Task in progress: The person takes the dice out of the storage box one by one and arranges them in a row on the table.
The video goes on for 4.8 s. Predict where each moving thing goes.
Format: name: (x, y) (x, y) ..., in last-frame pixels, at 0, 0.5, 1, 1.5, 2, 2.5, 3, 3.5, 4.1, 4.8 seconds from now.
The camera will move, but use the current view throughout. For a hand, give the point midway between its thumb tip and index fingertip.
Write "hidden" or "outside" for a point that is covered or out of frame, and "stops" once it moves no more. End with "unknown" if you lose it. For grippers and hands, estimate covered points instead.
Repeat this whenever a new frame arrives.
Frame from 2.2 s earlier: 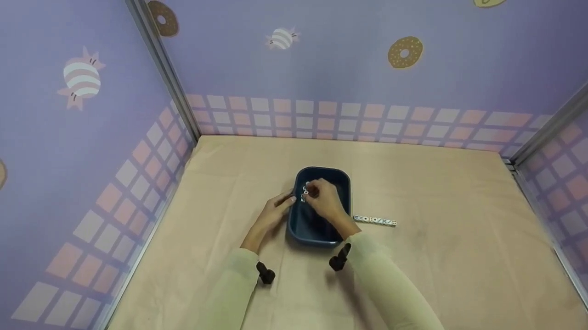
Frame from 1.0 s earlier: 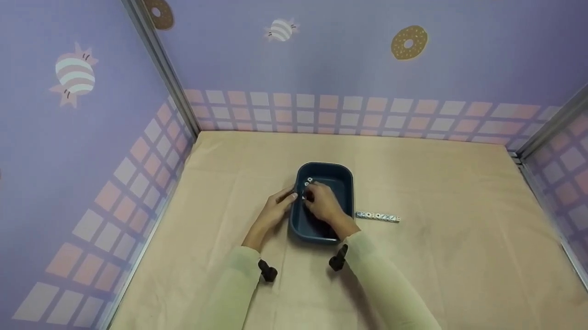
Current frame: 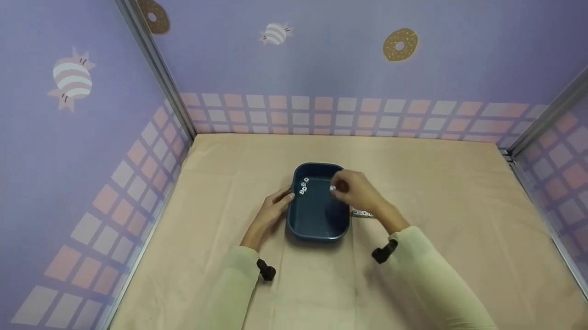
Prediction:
small white die: (332, 188) (397, 208) (397, 217) stops
right hand: (329, 187) (393, 205) (393, 214) (391, 214) (380, 199) (314, 180) (298, 185) (297, 189) (297, 190) (298, 194)

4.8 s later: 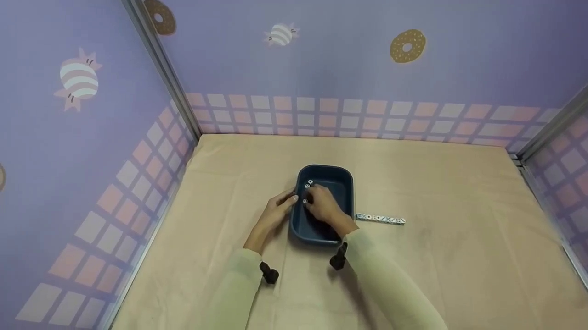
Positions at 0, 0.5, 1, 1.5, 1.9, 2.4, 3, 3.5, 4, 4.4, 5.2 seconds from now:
small white die: (305, 201) (337, 192) (406, 207) (409, 220) stops
right hand: (302, 196) (334, 190) (400, 204) (406, 217) (404, 218) (402, 219) (400, 219) (398, 213) (340, 181) (309, 175) (303, 189)

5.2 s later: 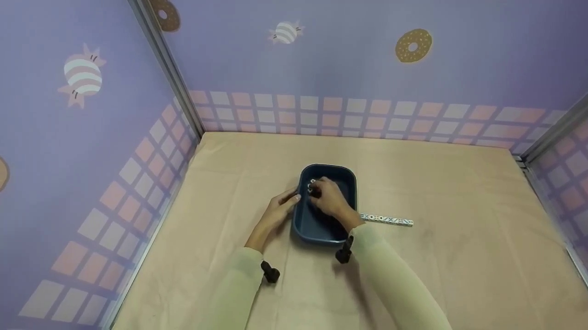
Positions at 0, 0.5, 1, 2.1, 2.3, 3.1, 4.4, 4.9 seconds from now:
small white die: (311, 191) (310, 196) (311, 198) (418, 215) (418, 222) stops
right hand: (306, 189) (307, 192) (311, 196) (413, 213) (414, 219) (409, 221) (334, 181) (308, 174)

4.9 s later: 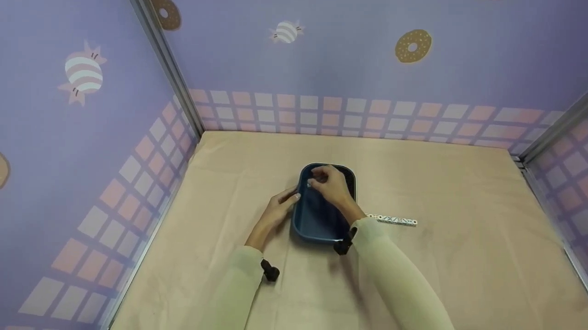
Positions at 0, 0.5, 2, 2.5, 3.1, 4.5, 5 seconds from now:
small white die: (310, 185) (309, 186) (351, 183) (418, 203) (421, 222) hidden (419, 223)
right hand: (308, 173) (305, 183) (348, 182) (413, 201) (417, 220) (378, 193) (313, 170)

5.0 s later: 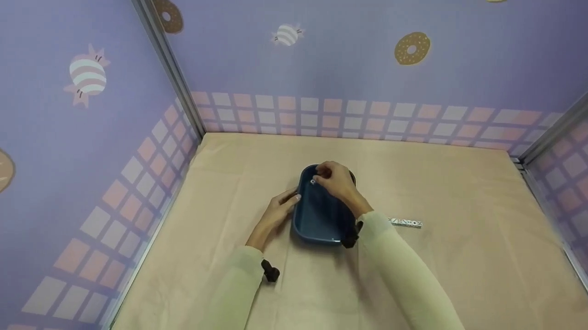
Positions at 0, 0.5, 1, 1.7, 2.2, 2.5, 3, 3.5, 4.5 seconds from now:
small white die: (312, 182) hidden hidden (313, 192) (364, 188) (406, 194) (429, 216) (426, 223) (424, 224)
right hand: (313, 171) (308, 173) (305, 182) (309, 189) (359, 186) (400, 193) (422, 213) (423, 221) (417, 221)

